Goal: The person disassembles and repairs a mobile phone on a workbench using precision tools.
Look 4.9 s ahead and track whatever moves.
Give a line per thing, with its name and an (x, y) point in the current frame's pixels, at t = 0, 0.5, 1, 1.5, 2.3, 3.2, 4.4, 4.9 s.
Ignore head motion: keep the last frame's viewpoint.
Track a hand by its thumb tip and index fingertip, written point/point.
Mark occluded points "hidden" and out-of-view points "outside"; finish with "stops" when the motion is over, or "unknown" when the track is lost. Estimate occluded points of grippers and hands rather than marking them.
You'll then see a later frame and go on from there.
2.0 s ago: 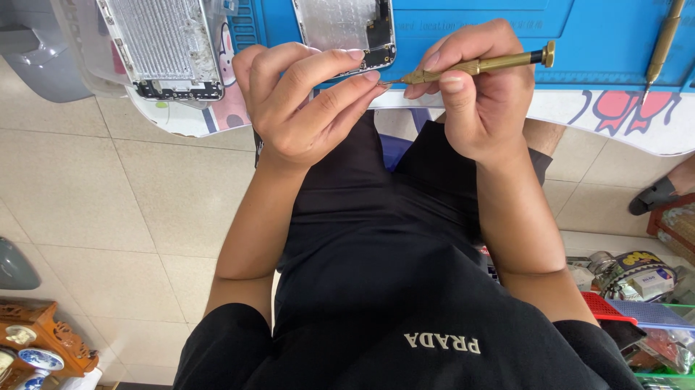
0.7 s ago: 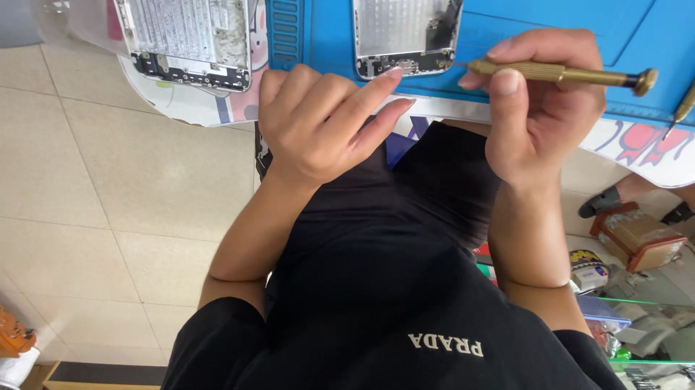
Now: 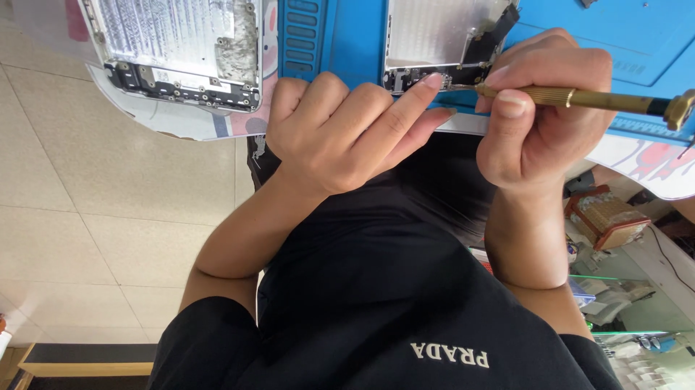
gold precision screwdriver with black-banded cap: (576, 99) (564, 105) (549, 123) (523, 143) (480, 150) (493, 152) outside outside
left hand: (437, 108)/(435, 68) (439, 109)/(434, 72) (441, 109)/(436, 73) (439, 115)/(439, 91) (445, 116)/(436, 95) (439, 115)/(437, 95) (444, 105)/(434, 78) (449, 118)/(446, 76)
right hand: (501, 95)/(516, 66) (490, 93)/(506, 70) (466, 99)/(490, 83) (472, 120)/(587, 137) (457, 164)/(519, 163) (460, 153)/(538, 174) outside outside

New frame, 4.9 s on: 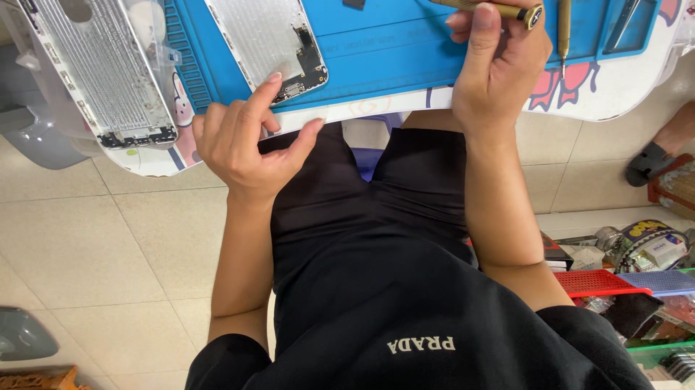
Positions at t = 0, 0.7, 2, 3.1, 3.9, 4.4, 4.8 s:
gold precision screwdriver with black-banded cap: (494, 8) (444, 19) (347, 60) (348, 64) stops
left hand: (315, 110)/(275, 80) (297, 108)/(272, 97) (290, 102)/(278, 103) stops
right hand: (485, 7)/outside (470, 5)/(443, 21) (355, 51)/(346, 48) (356, 59)/(347, 52) (359, 62)/(347, 55) stops

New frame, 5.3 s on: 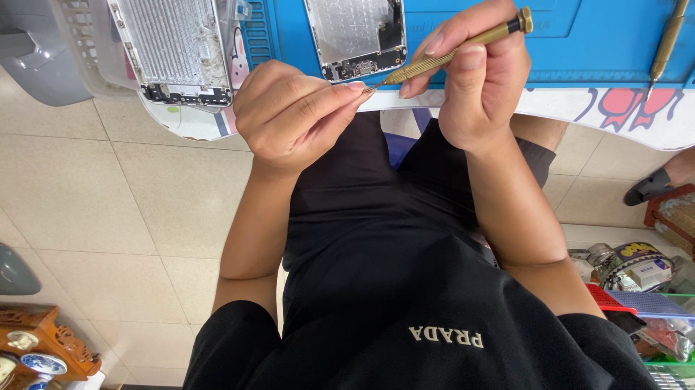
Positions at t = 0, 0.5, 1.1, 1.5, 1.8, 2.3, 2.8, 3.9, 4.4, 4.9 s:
gold precision screwdriver with black-banded cap: (451, 55) (451, 56) (434, 81) (422, 92) (420, 95) (417, 97) (383, 88) (349, 93) hidden hidden
left hand: (370, 87)/(358, 85) (371, 86)/(353, 85) (330, 119)/(327, 84) (330, 124)/(330, 82) (332, 113)/(338, 78) (338, 113)/(340, 78) (330, 115)/(333, 71) (329, 110)/(319, 71) (331, 107)/(322, 68) (330, 111)/(319, 65)
right hand: (472, 56)/(448, 39) (472, 56)/(449, 40) (418, 90)/(423, 66) (409, 101)/(414, 74) (403, 105)/(408, 78) (399, 106)/(405, 81) (371, 98)/(371, 76) (344, 115)/(392, 105) (340, 109)/(371, 100) (355, 107)/(370, 96)

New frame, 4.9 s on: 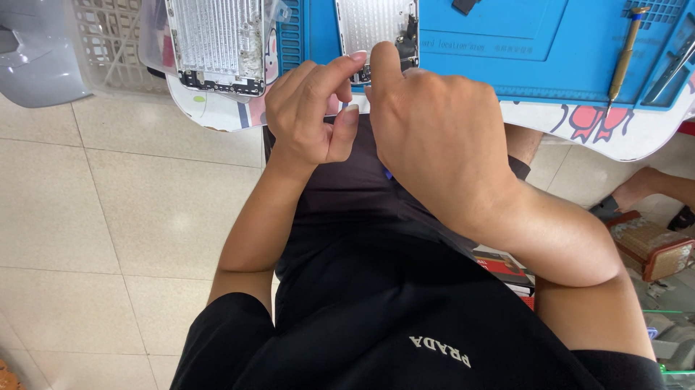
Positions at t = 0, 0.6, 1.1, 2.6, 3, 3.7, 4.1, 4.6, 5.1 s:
gold precision screwdriver with black-banded cap: hidden (417, 83) (586, 60) (583, 63) (594, 44) hidden hidden (530, 26) (540, 36)
small black phone speaker module: (464, 5) (464, 5) (464, 5) (464, 5) (464, 5) (464, 5) (464, 5) (464, 5) (473, 21)
left hand: (360, 96)/(355, 54) (360, 97)/(362, 54) (370, 91)/(370, 51) (377, 87)/(377, 49) (378, 86)/(377, 50) (374, 90)/(374, 54) (374, 92)/(374, 58) (381, 93)/(381, 57) (377, 92)/(380, 57)
right hand: (383, 93)/(399, 81) (391, 78)/(431, 80) (586, 63)/(598, 65) (618, 43)/(559, 71) (607, 35)/(562, 65) (489, 3)/(519, 13) (492, 24)/(511, 21) (499, 41)/(513, 31) (506, 30)/(526, 46)

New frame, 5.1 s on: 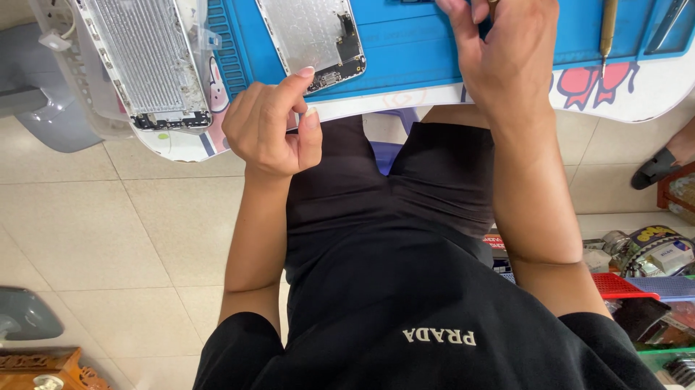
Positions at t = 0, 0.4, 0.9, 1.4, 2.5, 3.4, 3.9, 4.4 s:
gold precision screwdriver with black-banded cap: (492, 7) (511, 20) (539, 41) (540, 130) (499, 120) (488, 99) (517, 54) (541, 18)
small black phone speaker module: (418, 2) (429, 28) (446, 66) (448, 181) (449, 144) (451, 111) (460, 104) (450, 102)
left hand: (313, 103)/(305, 69) (314, 99)/(307, 67) (338, 94)/(326, 81) (406, 158)/(413, 148) (420, 127)/(425, 131) (419, 102)/(426, 114) (423, 95)/(426, 109) (420, 94)/(423, 102)
right hand: (453, 6)/(477, 20) (443, 16)/(468, 16) (464, 58)/(523, 65) (448, 160)/(525, 161) (451, 127)/(463, 131) (450, 102)/(465, 100) (513, 19)/(520, 24) (520, 25)/(529, 41)

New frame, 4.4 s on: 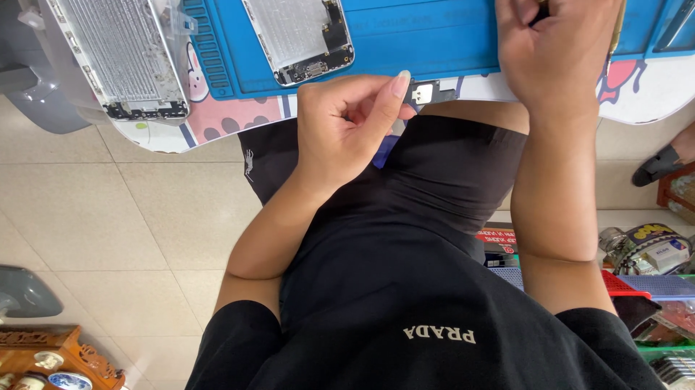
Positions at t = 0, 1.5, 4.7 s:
gold precision screwdriver with black-banded cap: (541, 4) (454, 97) hidden
small black phone speaker module: (428, 92) (383, 134) (327, 40)
left hand: (404, 84)/(410, 93) (360, 159)/(365, 146) (325, 82)/(322, 62)
right hand: (519, 12)/(528, 29) (403, 108)/(419, 99) (344, 18)/(365, 12)

